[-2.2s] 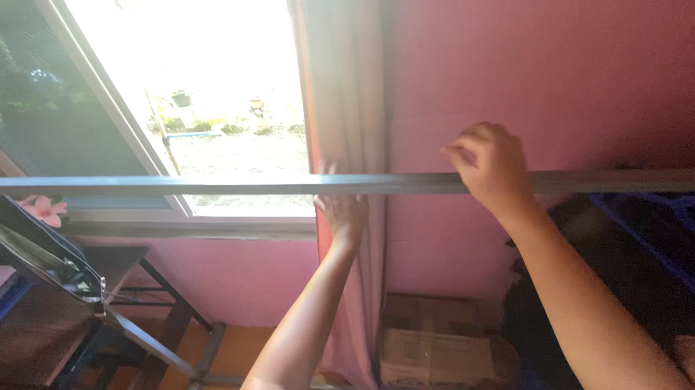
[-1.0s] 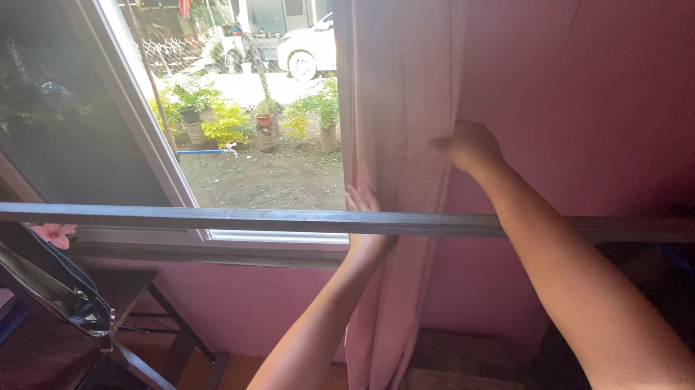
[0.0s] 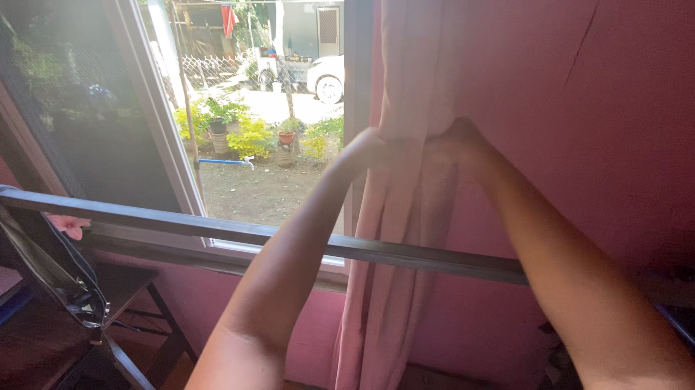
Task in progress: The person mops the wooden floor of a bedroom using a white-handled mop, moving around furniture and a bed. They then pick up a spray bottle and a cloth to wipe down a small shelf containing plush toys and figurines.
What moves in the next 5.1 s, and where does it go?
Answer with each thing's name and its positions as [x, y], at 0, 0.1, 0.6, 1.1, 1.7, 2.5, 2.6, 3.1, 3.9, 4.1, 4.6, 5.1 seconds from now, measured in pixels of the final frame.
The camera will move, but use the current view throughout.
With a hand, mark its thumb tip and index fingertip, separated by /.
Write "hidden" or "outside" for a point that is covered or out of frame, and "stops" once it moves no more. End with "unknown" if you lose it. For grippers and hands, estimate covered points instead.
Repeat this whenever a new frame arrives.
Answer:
pink curtain: [408, 195] [417, 187] [415, 197] [425, 202] [388, 274] stops
left hand: [405, 147]/[406, 141] [406, 123]/[406, 123] [385, 151]/[381, 134] [378, 182]/[378, 172] [245, 190]/[245, 176] [227, 300]/[223, 273] [237, 308]/[234, 278] [344, 389]/[356, 348] outside outside outside unknown
right hand: [416, 141]/[423, 131] [436, 119]/[448, 116] [452, 150]/[463, 136] [378, 162]/[382, 137] [233, 219]/[241, 180] [242, 298]/[234, 280] [252, 315]/[248, 295] outside/[395, 386] outside outside unknown

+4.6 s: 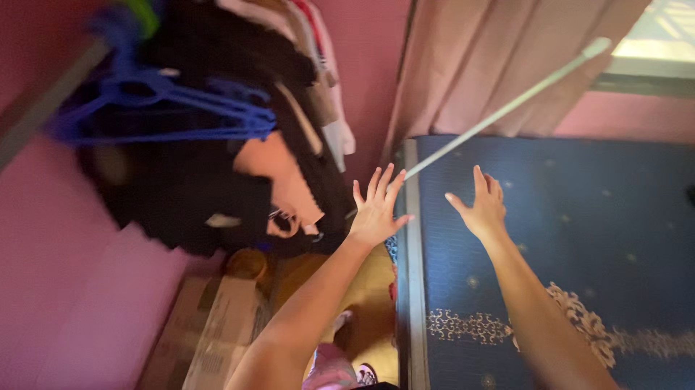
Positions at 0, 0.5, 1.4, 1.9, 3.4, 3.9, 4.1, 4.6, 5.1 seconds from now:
white-handled mop: [445, 148] [445, 148] [500, 212] [503, 224] [363, 300] [367, 306] [359, 349] outside outside
left hand: [412, 219]/[401, 171] [483, 234]/[481, 186] [519, 222]/[500, 221] [527, 232]/[517, 235] [377, 304]/[380, 300] [383, 309]/[382, 305] [377, 346]/[377, 342] outside outside
right hand: [449, 199]/[478, 170] [545, 196]/[546, 206] [664, 139]/[631, 150] outside [419, 373]/[417, 379] [454, 375]/[452, 381] outside outside outside

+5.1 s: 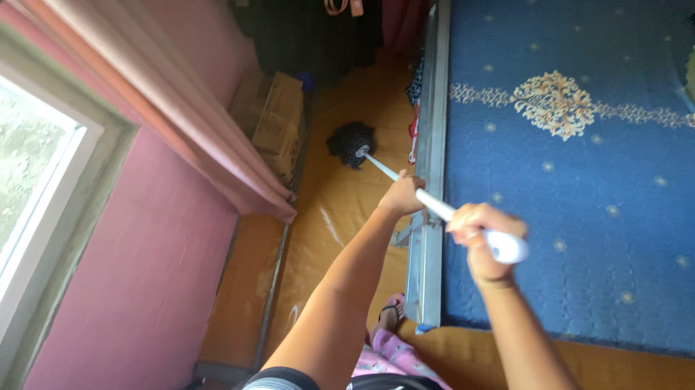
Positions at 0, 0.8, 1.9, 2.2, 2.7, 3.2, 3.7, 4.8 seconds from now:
white-handled mop: [408, 188] [395, 279] outside outside outside outside outside outside
left hand: [424, 197]/[424, 190] [419, 253]/[413, 253] [468, 359]/[461, 351] outside outside outside outside outside
right hand: [465, 220]/[468, 234] [557, 250]/[557, 271] outside outside outside outside outside outside

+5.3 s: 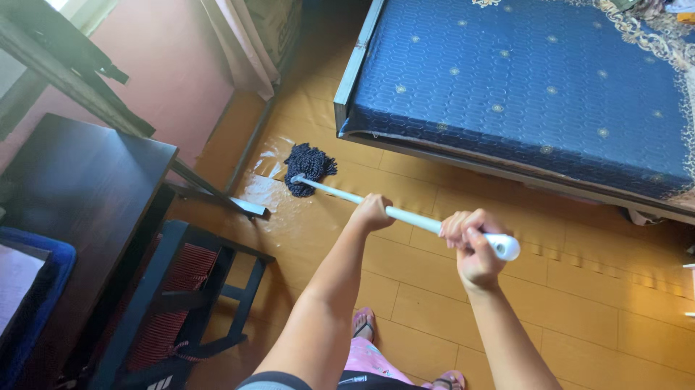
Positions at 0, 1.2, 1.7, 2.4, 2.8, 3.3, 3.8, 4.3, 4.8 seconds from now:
white-handled mop: [375, 207] [431, 237] [423, 257] [505, 267] [462, 297] outside outside outside outside
left hand: [393, 212]/[389, 214] [452, 232]/[436, 237] [441, 251]/[431, 255] [543, 268]/[524, 268] [495, 300]/[483, 296] [418, 387]/outside outside [595, 378]/[581, 367] outside/[498, 387]
right hand: [473, 233]/[470, 242] [607, 223]/[600, 241] [588, 266]/[580, 281] outside [635, 247]/[644, 275] [552, 377]/outside outside outside outside

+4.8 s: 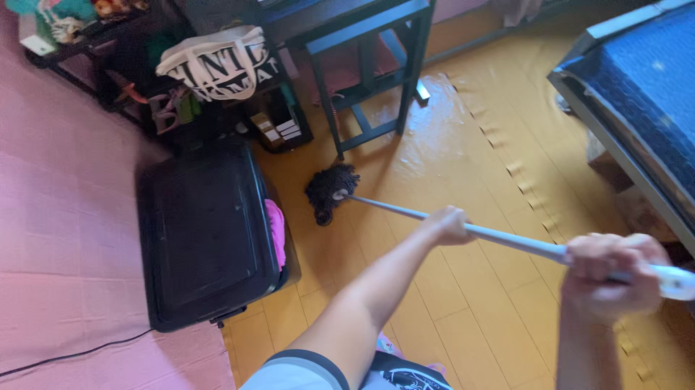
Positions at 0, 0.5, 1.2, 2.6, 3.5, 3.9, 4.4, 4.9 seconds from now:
white-handled mop: [447, 223] [367, 192] [457, 208] [387, 106] [319, 48] [321, 82] [330, 92] [344, 104]
left hand: [474, 236]/[468, 235] [370, 193]/[369, 194] [476, 214]/[472, 210] [369, 67]/[369, 68] outside [302, 45]/[301, 46] [312, 54]/[295, 40] [315, 64]/[294, 60]
right hand: [640, 258]/[614, 273] [423, 192]/[419, 200] [650, 176]/[628, 205] outside outside outside [302, 26]/outside [313, 10]/[321, 6]

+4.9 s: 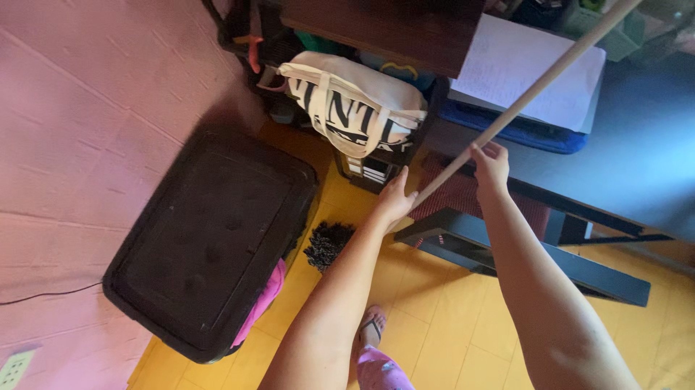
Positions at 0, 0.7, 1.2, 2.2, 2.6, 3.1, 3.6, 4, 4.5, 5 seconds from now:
white-handled mop: [429, 190] [431, 187] [414, 195] stops
left hand: [417, 194]/[404, 164] [411, 206]/[397, 173] [309, 232]/[288, 213] [175, 303]/[151, 309] [181, 297]/[155, 304] [156, 293]/[160, 292] [148, 290]/[145, 282] [140, 318]/[138, 307] [134, 338]/[135, 327] [129, 340]/[132, 329]
right hand: [473, 145]/[489, 143] [465, 160]/[486, 161] [337, 224]/[333, 222] [212, 314]/[218, 304] [242, 323]/[256, 324] [225, 326]/[245, 318] [219, 324]/[230, 325] [218, 348]/[229, 344] [211, 370]/[226, 368] [205, 376]/[218, 373]

